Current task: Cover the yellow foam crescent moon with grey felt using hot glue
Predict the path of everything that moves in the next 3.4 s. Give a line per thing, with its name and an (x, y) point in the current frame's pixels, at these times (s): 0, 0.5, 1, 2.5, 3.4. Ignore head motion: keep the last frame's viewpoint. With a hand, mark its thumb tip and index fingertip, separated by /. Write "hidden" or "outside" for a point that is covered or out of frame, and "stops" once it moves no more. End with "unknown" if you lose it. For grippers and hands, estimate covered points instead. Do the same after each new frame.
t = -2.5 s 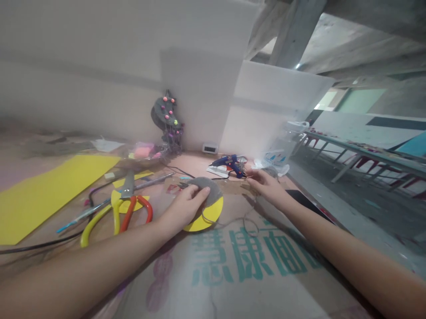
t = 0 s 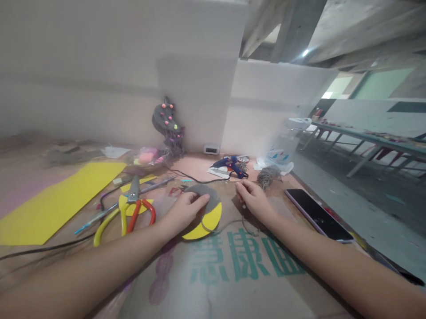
blue hot glue gun: (230, 164) (230, 164) hidden (242, 214) (241, 216)
left hand: (212, 195)/(204, 210) (211, 195)/(203, 208) (211, 195)/(203, 210) (203, 193)/(200, 203) (203, 193)/(202, 203)
right hand: (235, 183)/(240, 194) (244, 178)/(248, 177) unknown

